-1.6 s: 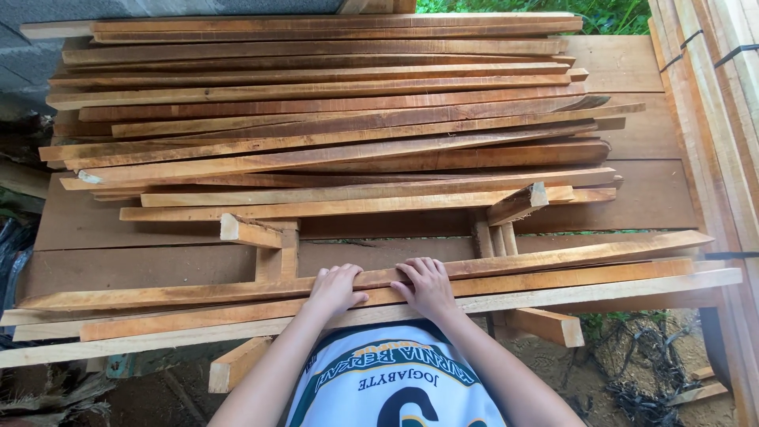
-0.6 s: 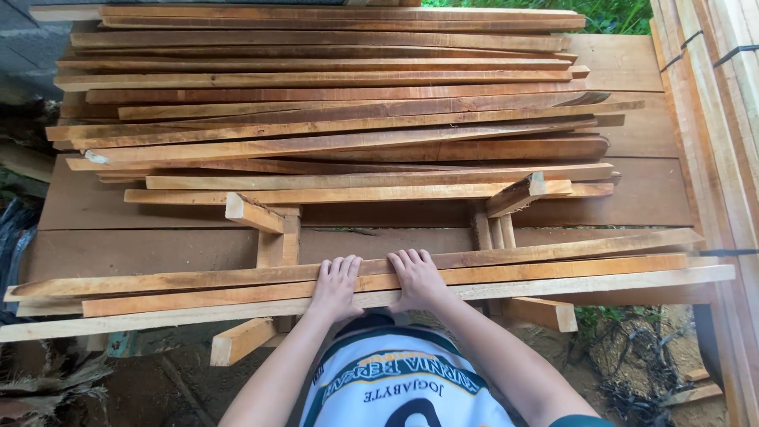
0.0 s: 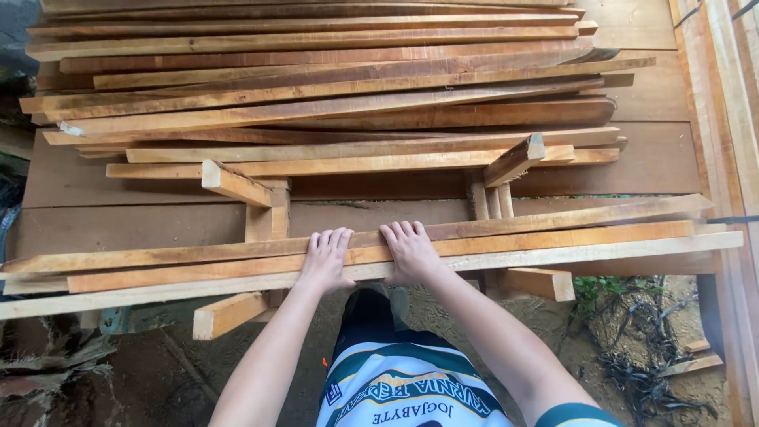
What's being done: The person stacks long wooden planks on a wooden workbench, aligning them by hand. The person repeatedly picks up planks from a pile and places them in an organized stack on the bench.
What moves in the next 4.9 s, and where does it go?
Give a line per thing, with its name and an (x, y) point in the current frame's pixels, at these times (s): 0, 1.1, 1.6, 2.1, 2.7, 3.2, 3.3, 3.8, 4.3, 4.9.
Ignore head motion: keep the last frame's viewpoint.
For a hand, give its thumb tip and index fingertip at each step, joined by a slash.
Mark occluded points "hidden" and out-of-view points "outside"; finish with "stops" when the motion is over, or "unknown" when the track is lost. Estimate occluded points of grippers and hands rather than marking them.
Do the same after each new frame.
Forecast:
long pale wooden plank: (374, 272) (361, 278) (359, 277) (359, 274) (358, 241) (360, 236) stops
orange wooden plank: (379, 254) (371, 259) (369, 260) (369, 256) (368, 224) (369, 219) stops
brown plank with pointed end: (368, 238) (357, 245) (356, 245) (355, 239) (352, 206) (356, 201) stops
left hand: (348, 283)/(350, 231) (351, 291)/(351, 235) (355, 292)/(349, 236) (290, 271)/(305, 278) (304, 220)/(297, 234) (306, 219)/(295, 239) (312, 233)/(302, 253) (334, 252)/(321, 204) stops
right hand: (390, 281)/(384, 226) (390, 287)/(384, 231) (389, 287)/(382, 230) (465, 252)/(449, 259) (452, 211)/(438, 224) (452, 203)/(440, 220) (447, 203)/(445, 228) (390, 256)/(412, 200) (401, 250)/(410, 192) (397, 247)/(411, 190)

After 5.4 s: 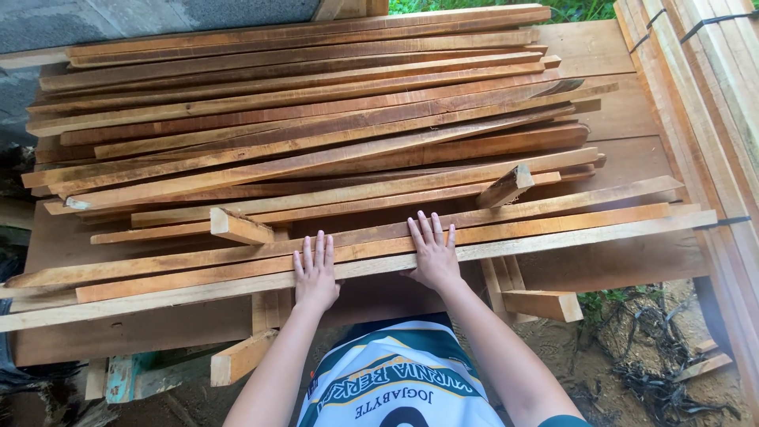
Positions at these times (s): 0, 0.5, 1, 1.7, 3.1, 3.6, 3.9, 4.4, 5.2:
long pale wooden plank: (368, 267) (367, 268) (372, 266) (349, 269) (349, 269) (349, 269) (349, 269) (404, 260) (368, 266)
orange wooden plank: (377, 249) (376, 250) (376, 248) (349, 252) stops
brown plank with pointed end: (363, 236) (362, 238) (363, 234) (339, 240) stops
left hand: (335, 286)/(328, 238) (337, 286)/(327, 239) (363, 279)/(326, 237) (434, 248)/(395, 228) (432, 250)/(393, 227) (523, 237)/(488, 221) (596, 258)/(570, 196) (576, 258)/(557, 198) (576, 257)/(561, 199)
right hand: (403, 276)/(410, 219) (406, 277)/(412, 221) (420, 253)/(429, 218) (540, 248)/(558, 217) (553, 256)/(562, 221) (689, 226)/(706, 212) (695, 222)/(700, 216) (690, 224)/(692, 221) (653, 223)/(646, 217)

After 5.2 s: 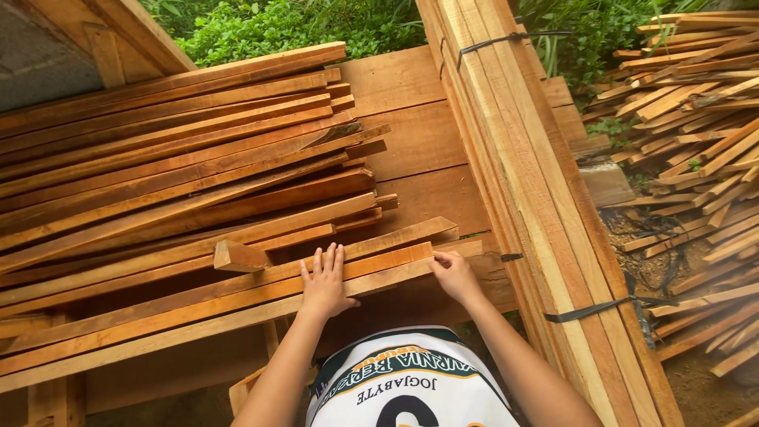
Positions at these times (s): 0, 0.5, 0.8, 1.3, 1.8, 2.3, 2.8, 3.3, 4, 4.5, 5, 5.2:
long pale wooden plank: (148, 339) (126, 352) (133, 360) stops
orange wooden plank: (178, 312) (148, 325) (147, 325) (147, 325) (147, 325) (142, 332) (128, 341) (121, 353) stops
brown plank with pointed end: (176, 298) (176, 298) (176, 298) (163, 309) (144, 312) (144, 312) (131, 322) (124, 335) stops
light tan square-ended plank: hidden (430, 240) (430, 240) (430, 240) (430, 242) (421, 239) (389, 241) (373, 232) (378, 241) (392, 250) (408, 254) (408, 253)
left hand: (355, 306)/(339, 248) (353, 310)/(341, 254) (356, 308)/(342, 253) (357, 309)/(338, 251) (362, 308)/(336, 251) (362, 310)/(336, 251) (361, 306)/(331, 251) (360, 300)/(333, 245) (358, 299)/(333, 240) (375, 301)/(346, 240) (380, 301)/(363, 245) (384, 302)/(361, 246)
right hand: (430, 263)/(433, 254) (388, 284)/(387, 274) (440, 239)/(456, 228) (407, 247)/(414, 239) (455, 243)/(465, 240) (439, 243)/(447, 239) (413, 247)/(412, 247) (380, 245)/(386, 249) (379, 239)/(390, 253) (394, 238)/(403, 247) (437, 227)/(437, 233) (437, 242)/(444, 240)

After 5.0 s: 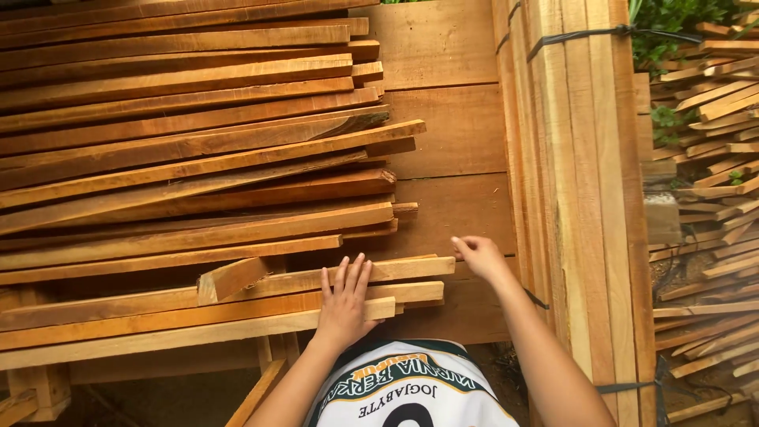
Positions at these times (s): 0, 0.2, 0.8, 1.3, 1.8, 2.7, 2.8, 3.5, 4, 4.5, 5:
light tan square-ended plank: (415, 267) (416, 268) (381, 289) (381, 289) (381, 289) (381, 289) (381, 289) (381, 289) (381, 289) (376, 295) (408, 281)
tan wooden plank: (412, 292) (412, 292) (412, 292) (418, 290) (429, 289) (421, 292) stops
left hand: (379, 323)/(368, 263) (383, 325)/(366, 264) (374, 326)/(355, 272) (375, 324)/(357, 272) (374, 324)/(356, 272) (374, 325)/(357, 274) (377, 324)/(358, 275) (375, 324)/(362, 277) (384, 329)/(363, 281) (357, 301)/(337, 278) (394, 289)/(390, 267)
right hand: (453, 244)/(452, 246) (451, 262)/(457, 257) (450, 256)/(447, 252) (428, 273)/(429, 259) (445, 277)/(441, 260) (464, 250)/(428, 252) (450, 256)/(426, 259) (436, 266)/(433, 267) (417, 272)/(421, 253) (394, 297)/(393, 279) (430, 282)/(429, 263)

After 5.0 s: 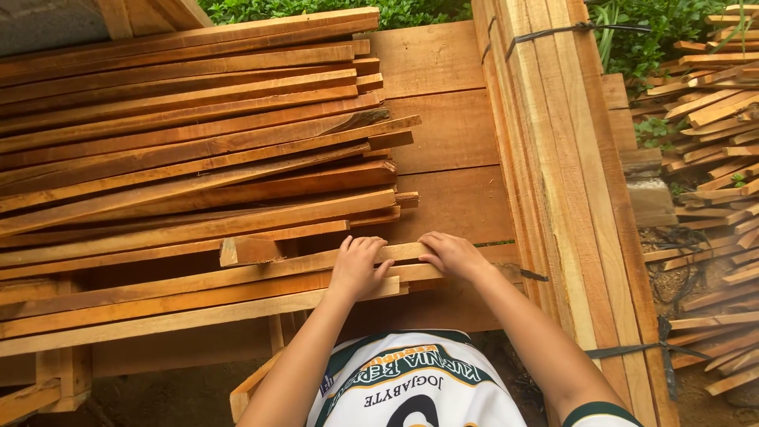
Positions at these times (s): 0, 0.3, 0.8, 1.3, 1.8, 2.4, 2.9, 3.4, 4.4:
long pale wooden plank: (128, 327) (128, 327) (128, 327) (128, 327) (128, 327) (128, 327) (128, 327) (128, 327) (117, 341)
brown plank with pointed end: (119, 295) (127, 286) (132, 286) (136, 279) (131, 291) (127, 289) (108, 304) stops
light tan square-ended plank: (401, 251) (412, 247) (418, 243) (414, 248) (414, 244) (412, 243) (411, 258) stops
left hand: (389, 264)/(385, 244) (394, 261)/(393, 242) (400, 258)/(394, 246) (393, 263)/(389, 248) (392, 261)/(390, 246) (394, 257)/(392, 241) (380, 263)/(375, 245) (358, 302)/(334, 270) (345, 314)/(328, 271)
right hand: (424, 257)/(423, 241) (436, 255)/(434, 239) (445, 204)/(421, 223) (433, 212)/(413, 231) (433, 231)/(419, 235) (437, 222)/(420, 229) (438, 256)/(442, 259) (427, 293)/(432, 295) (397, 295)/(417, 285)

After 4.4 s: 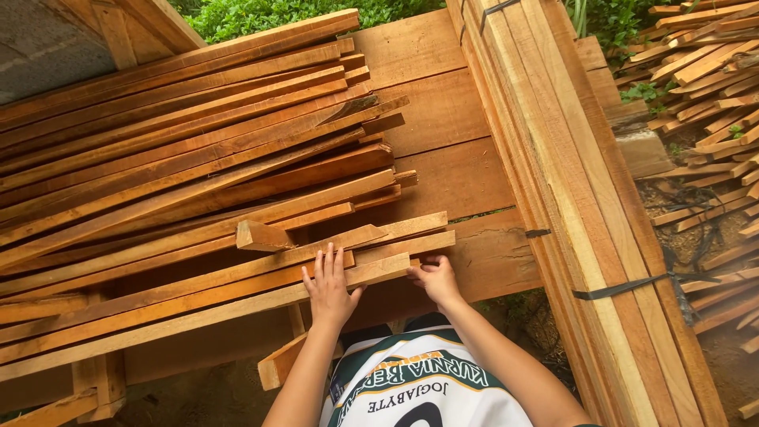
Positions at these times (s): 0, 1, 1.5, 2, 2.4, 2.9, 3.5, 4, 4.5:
long pale wooden plank: (145, 336) (175, 324) (184, 317) (184, 317) (184, 317) (184, 317) (184, 317) (172, 319) (222, 306)
orange wooden plank: (128, 321) (128, 321) (128, 321) (128, 321) (128, 321) (128, 321) (128, 321) (135, 312) (168, 303)
brown plank with pointed end: (130, 304) (130, 304) (130, 304) (144, 293) (175, 279) (202, 270) (180, 280) stops
left hand: (362, 290)/(340, 249) (365, 292)/(343, 251) (372, 292)/(343, 251) (360, 244)/(348, 228) (400, 233)/(396, 216) (401, 225)/(401, 218) (315, 264)/(293, 251) (309, 277)/(288, 268) (331, 264)/(315, 254)
right hand: (410, 268)/(429, 259) (458, 218)/(445, 227) (451, 203)/(428, 215) (452, 201)/(433, 213) (457, 193)/(431, 209) (453, 193)/(432, 201) (382, 244)/(384, 232) (349, 290)/(337, 257) (407, 275)/(390, 240)

